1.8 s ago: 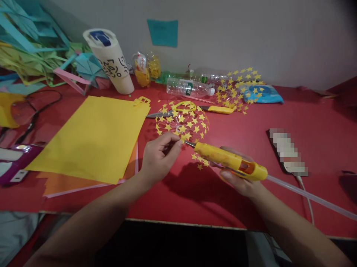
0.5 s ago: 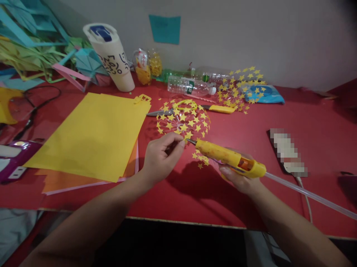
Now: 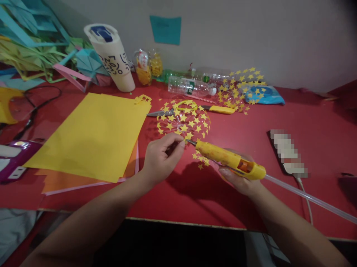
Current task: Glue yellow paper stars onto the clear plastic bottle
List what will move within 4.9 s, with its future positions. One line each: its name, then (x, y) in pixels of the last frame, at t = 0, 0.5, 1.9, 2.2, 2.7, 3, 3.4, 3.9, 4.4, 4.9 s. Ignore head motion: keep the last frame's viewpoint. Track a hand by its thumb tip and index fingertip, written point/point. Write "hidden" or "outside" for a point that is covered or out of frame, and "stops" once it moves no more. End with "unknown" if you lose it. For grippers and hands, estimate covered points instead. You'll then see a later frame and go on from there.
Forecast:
yellow hot glue gun: (230, 159) (240, 136) (220, 140) stops
small yellow paper star: (186, 141) (194, 148) (202, 157) (190, 147) (186, 146) stops
left hand: (182, 142)/(183, 151) (188, 150)/(189, 158) (186, 152)/(187, 156) (178, 148)/(185, 140) (176, 151)/(185, 143) (176, 150)/(184, 143) (177, 150)/(185, 143) (178, 149)/(182, 146) stops
right hand: (214, 166)/(216, 170) (231, 145)/(233, 143) (206, 154)/(202, 159) (193, 145)/(193, 151) (190, 144)/(190, 148) (191, 142)/(190, 147) (190, 141)/(190, 146) stops

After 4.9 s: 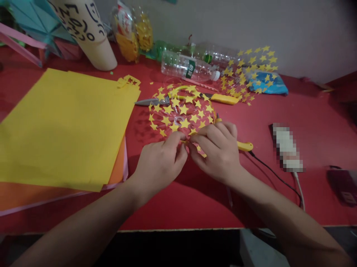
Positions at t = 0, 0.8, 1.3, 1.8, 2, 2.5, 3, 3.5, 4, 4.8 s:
yellow hot glue gun: (219, 122) (219, 122) (219, 122) (219, 122) (219, 122) (219, 122) (219, 122) (219, 122) (219, 122) (268, 142)
small yellow paper star: hidden hidden hidden hidden hidden hidden (195, 154) (203, 160) (204, 160) (190, 140)
left hand: (178, 146)/(180, 142) (175, 140)/(179, 134) (154, 106)/(157, 101) (150, 106)/(146, 113) (153, 114)/(152, 119) (193, 159)/(190, 163) (191, 158)/(189, 164) (199, 164)/(198, 165) (198, 161)/(198, 169) (184, 143)/(185, 151)
right hand: (190, 140)/(190, 144) (225, 127)/(220, 130) (207, 135)/(204, 126) (225, 125)/(219, 117) (226, 136)/(223, 137) (201, 150)/(203, 155) (199, 154)/(197, 159) (209, 159)/(206, 165) (225, 148)/(220, 150) (241, 150)/(245, 146)

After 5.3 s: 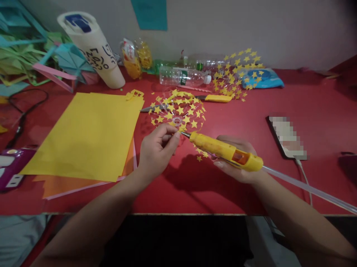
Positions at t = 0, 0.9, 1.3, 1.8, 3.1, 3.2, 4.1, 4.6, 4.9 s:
yellow hot glue gun: (225, 151) (224, 151) (224, 151) (223, 152) (215, 128) stops
small yellow paper star: (181, 131) (181, 131) (181, 131) (182, 131) (196, 150) (199, 147) (189, 135) stops
left hand: (177, 135)/(178, 139) (177, 135)/(178, 140) (177, 135)/(177, 140) (177, 136)/(180, 141) (190, 149)/(188, 156) (186, 147)/(186, 149) (180, 147)/(186, 135) stops
right hand: (210, 159)/(217, 163) (208, 158)/(221, 164) (207, 158)/(221, 165) (208, 156)/(220, 163) (202, 149)/(197, 154) (202, 144)/(198, 150) (191, 134)/(189, 139) (191, 132)/(189, 137) (191, 133)/(188, 134)

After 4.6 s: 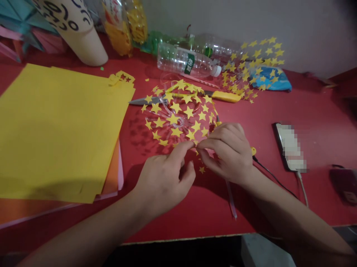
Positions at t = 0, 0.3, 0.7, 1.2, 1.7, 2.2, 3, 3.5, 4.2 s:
yellow hot glue gun: (220, 127) (220, 127) (220, 127) (220, 127) (220, 127) (220, 127) (230, 131) (256, 186) (251, 183)
small yellow paper star: hidden hidden hidden hidden hidden (212, 169) (202, 160) (193, 151) (194, 151)
left hand: (185, 161)/(192, 145) (183, 161)/(191, 145) (183, 160)/(191, 145) (183, 157)/(189, 146) (185, 159)/(186, 160) (211, 171)/(209, 183) (196, 164)/(193, 174) (190, 156)/(190, 158) (188, 156)/(189, 162)
right hand: (200, 143)/(197, 150) (201, 144)/(198, 148) (203, 155)/(197, 159) (216, 156)/(212, 162) (204, 161)/(209, 166) (218, 173)/(214, 177) (237, 146)/(234, 136) (237, 201)/(241, 200) (233, 193)/(246, 198)

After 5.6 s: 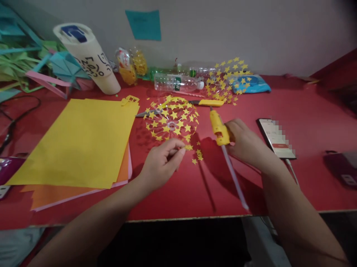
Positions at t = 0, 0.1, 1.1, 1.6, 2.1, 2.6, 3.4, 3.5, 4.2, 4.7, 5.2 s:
yellow hot glue gun: (220, 129) (213, 136) (210, 135) stops
small yellow paper star: (189, 148) (189, 148) (192, 151) (176, 146) (176, 144) (175, 145) (175, 144) (176, 144) (176, 143) (176, 142) hidden
left hand: (183, 150)/(183, 155) (185, 151)/(186, 156) (172, 147)/(176, 144) (169, 146)/(173, 144) (166, 149)/(174, 144) (165, 147)/(172, 144) (166, 148)/(174, 144) (165, 148)/(173, 146) (168, 147)/(174, 147) (169, 146)/(173, 146) (169, 140)/(170, 138)
right hand: (225, 138)/(220, 134) (226, 141)/(218, 135) (195, 150)/(194, 157) (180, 143)/(182, 151) (179, 143)/(180, 149) (179, 143)/(179, 150) (180, 143)/(179, 150) (180, 144)/(180, 151) (178, 142)/(178, 148) (179, 143)/(177, 144) (197, 126)/(191, 127)

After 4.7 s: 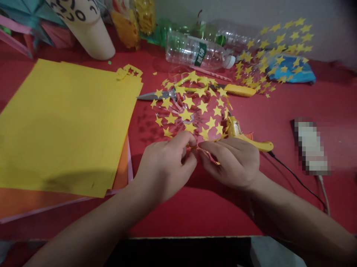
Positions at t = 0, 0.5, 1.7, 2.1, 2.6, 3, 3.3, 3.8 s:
cut clear plastic bottle covered in yellow stars: (191, 111) (194, 109) (196, 103) (201, 97) (220, 75) (203, 69) (202, 69) (198, 73)
left hand: (186, 151)/(192, 151) (191, 146)/(190, 141) (181, 107)/(177, 100) unknown
right hand: (201, 149)/(199, 150) (241, 131)/(233, 132) (250, 81)/(232, 87) (320, 56)/(290, 78) unknown

